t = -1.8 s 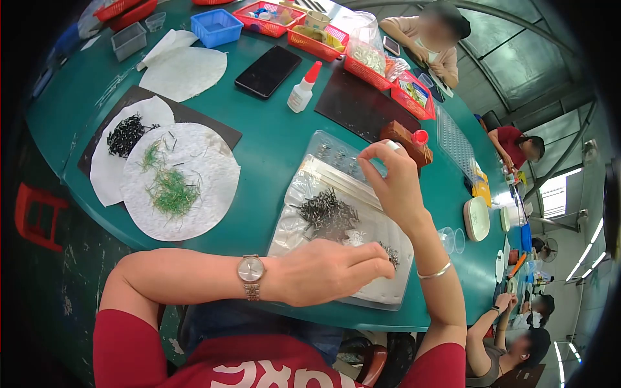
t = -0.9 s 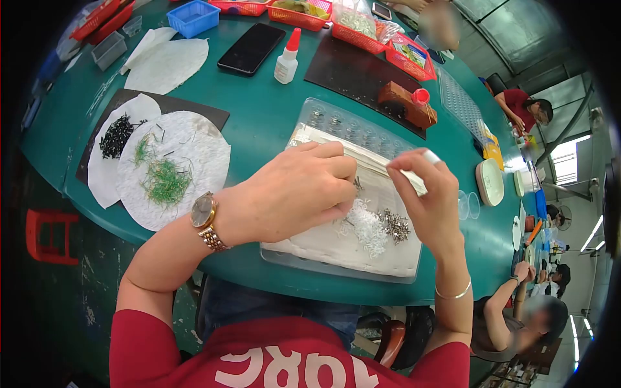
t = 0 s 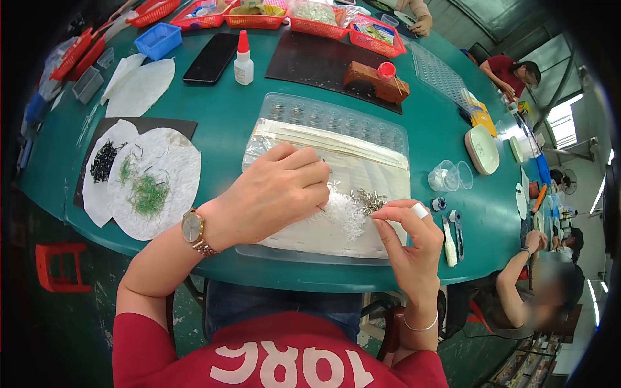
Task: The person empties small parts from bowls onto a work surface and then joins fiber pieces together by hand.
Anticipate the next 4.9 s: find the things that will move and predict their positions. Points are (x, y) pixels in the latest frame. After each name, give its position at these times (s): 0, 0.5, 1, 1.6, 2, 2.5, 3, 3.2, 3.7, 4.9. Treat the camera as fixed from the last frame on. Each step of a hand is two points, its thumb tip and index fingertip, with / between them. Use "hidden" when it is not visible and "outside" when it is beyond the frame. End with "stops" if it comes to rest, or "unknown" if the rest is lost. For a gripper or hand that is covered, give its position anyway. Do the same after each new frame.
small black fiber piece: hidden hidden (338, 206) (337, 211) (338, 214) (339, 215) (341, 217) stops
left hand: (308, 206)/(310, 202) (315, 207)/(317, 200) (322, 209)/(330, 203) (321, 212)/(327, 206) (323, 215)/(327, 209) (327, 219)/(337, 210) (327, 217)/(334, 210) (330, 218)/(336, 212) (327, 218)/(334, 213) (327, 224)/(328, 220)
right hand: (378, 223)/(380, 215) (357, 241)/(361, 237) (366, 222)/(373, 214) (345, 217)/(349, 211) (345, 218)/(351, 212) (344, 222)/(349, 221) (348, 221)/(350, 221) (358, 219)/(364, 210) (389, 222)/(391, 217) (343, 226)/(346, 220)

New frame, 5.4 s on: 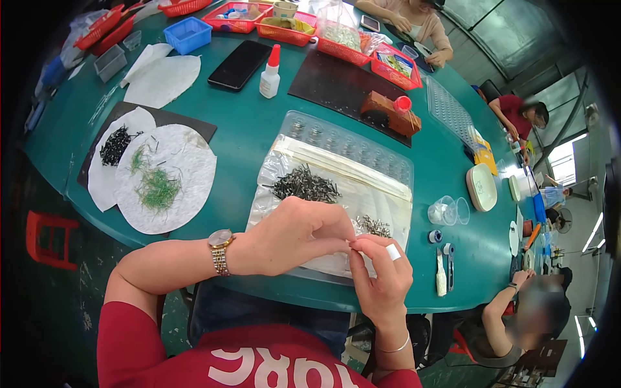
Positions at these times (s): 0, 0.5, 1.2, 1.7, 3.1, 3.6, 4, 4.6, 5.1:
small black fiber piece: (350, 244) (355, 220) (331, 136) hidden hidden hidden hidden hidden hidden
small black fiber piece: hidden hidden hidden hidden (346, 224) (349, 231) (348, 237) stops
left hand: (339, 247)/(343, 238) (337, 221)/(346, 210) (330, 202)/(336, 192) (307, 218)/(305, 213) (326, 222)/(344, 222) (331, 232)/(344, 224) (333, 239)/(343, 231) (329, 237)/(351, 224) (332, 241)/(364, 227)
right hand: (350, 249)/(355, 241) (362, 222)/(366, 213) (337, 138)/(338, 135) (387, 203)/(386, 196) (378, 252)/(381, 246) (355, 243)/(361, 236) (352, 244)/(360, 235) (350, 243)/(356, 238) (348, 250)/(349, 240)

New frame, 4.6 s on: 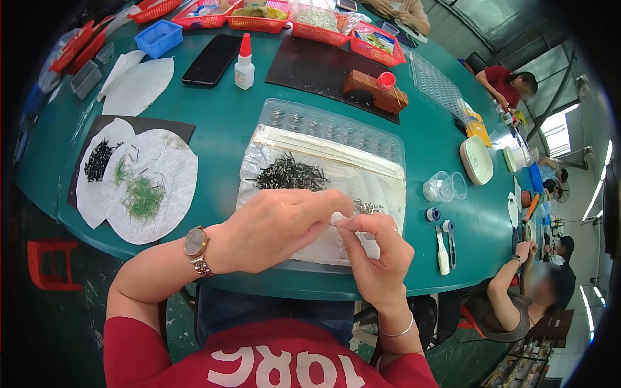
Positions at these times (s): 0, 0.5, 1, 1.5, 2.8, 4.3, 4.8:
left hand: (319, 227)/(340, 211) (322, 231)/(354, 213) (322, 223)/(330, 218) (320, 221)/(328, 218) (326, 238)/(331, 233) (327, 233)/(344, 211) (322, 233)/(348, 204)
right hand: (342, 230)/(347, 225) (341, 239)/(339, 228) (379, 241)/(383, 236) (385, 239)/(389, 233) (347, 234)/(343, 228) (341, 239)/(344, 232) (350, 231)/(353, 225)

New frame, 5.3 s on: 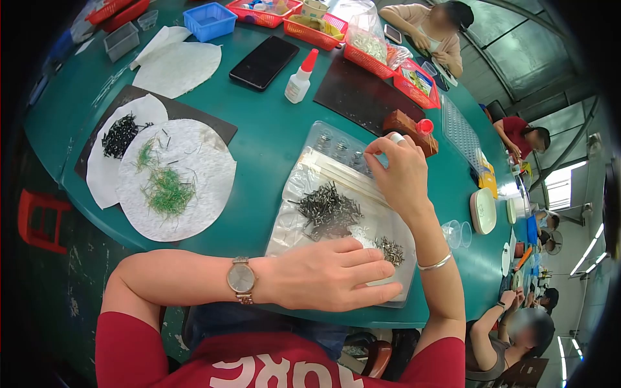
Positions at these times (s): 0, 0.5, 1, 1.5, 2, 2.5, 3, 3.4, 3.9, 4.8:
small black fiber piece: hidden hidden hidden hidden (369, 243) (369, 252) (369, 261) (366, 268) (368, 266) (370, 262)
left hand: (364, 288)/(394, 286) (359, 213)/(375, 204) (345, 251)/(347, 245) (340, 246)/(347, 244) (356, 245)/(364, 240) (358, 253)/(368, 246) (359, 259)/(373, 251) (358, 267)/(377, 255) (360, 270)/(373, 265) (360, 261)/(373, 251)
right hand: (370, 155)/(374, 154) (364, 161)/(362, 158) (396, 198)/(395, 194) (401, 271)/(401, 264) (366, 285)/(371, 282) (367, 282)/(374, 280) (374, 272)/(383, 268) (366, 270)/(376, 269) (366, 273)/(374, 271) (391, 252)/(394, 247)

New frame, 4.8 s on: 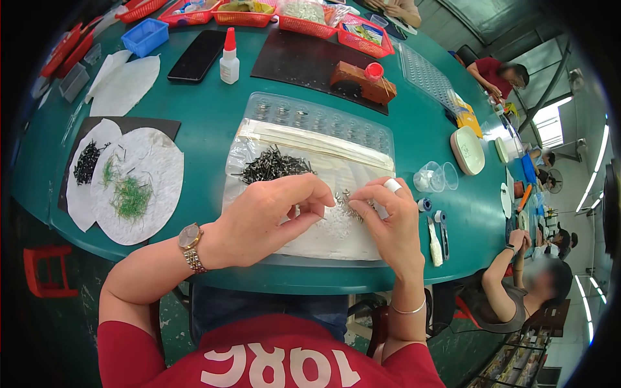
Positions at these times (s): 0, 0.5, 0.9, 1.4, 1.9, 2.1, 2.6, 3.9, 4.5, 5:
small black fiber piece: (324, 218) (324, 215) (326, 219) (323, 215) (328, 219) (326, 222) (330, 220) (323, 218) (323, 215) (319, 113)
left hand: (313, 219)/(324, 205) (312, 216)/(324, 199) (313, 220)/(324, 195) (311, 219)/(315, 188) (312, 220)/(315, 191) (309, 222)/(313, 193) (314, 219)/(323, 185) (312, 219)/(320, 193) (313, 219)/(327, 185) (315, 226)/(340, 197)
right hand: (355, 205)/(357, 199) (366, 205)/(363, 200) (334, 220)/(334, 214) (324, 222)/(327, 215) (334, 224)/(337, 217) (333, 226)/(334, 224) (337, 224)/(340, 222) (332, 220)/(334, 222) (335, 216)/(337, 214) (326, 113)/(327, 111)

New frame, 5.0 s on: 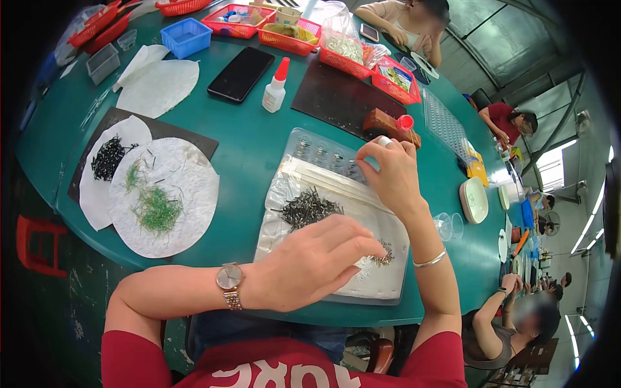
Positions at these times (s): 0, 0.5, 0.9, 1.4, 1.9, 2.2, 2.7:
left hand: (350, 270)/(380, 250) (332, 245)/(341, 240) (329, 257)/(338, 253) (334, 258)/(343, 255) (345, 259)/(355, 252) (345, 256)/(350, 253) (350, 262)/(350, 257)
right hand: (362, 161)/(363, 159) (374, 174)/(374, 171) (394, 246)/(396, 241) (383, 269)/(384, 266) (365, 283)/(370, 281) (365, 283)/(370, 280) (367, 278)/(371, 277)

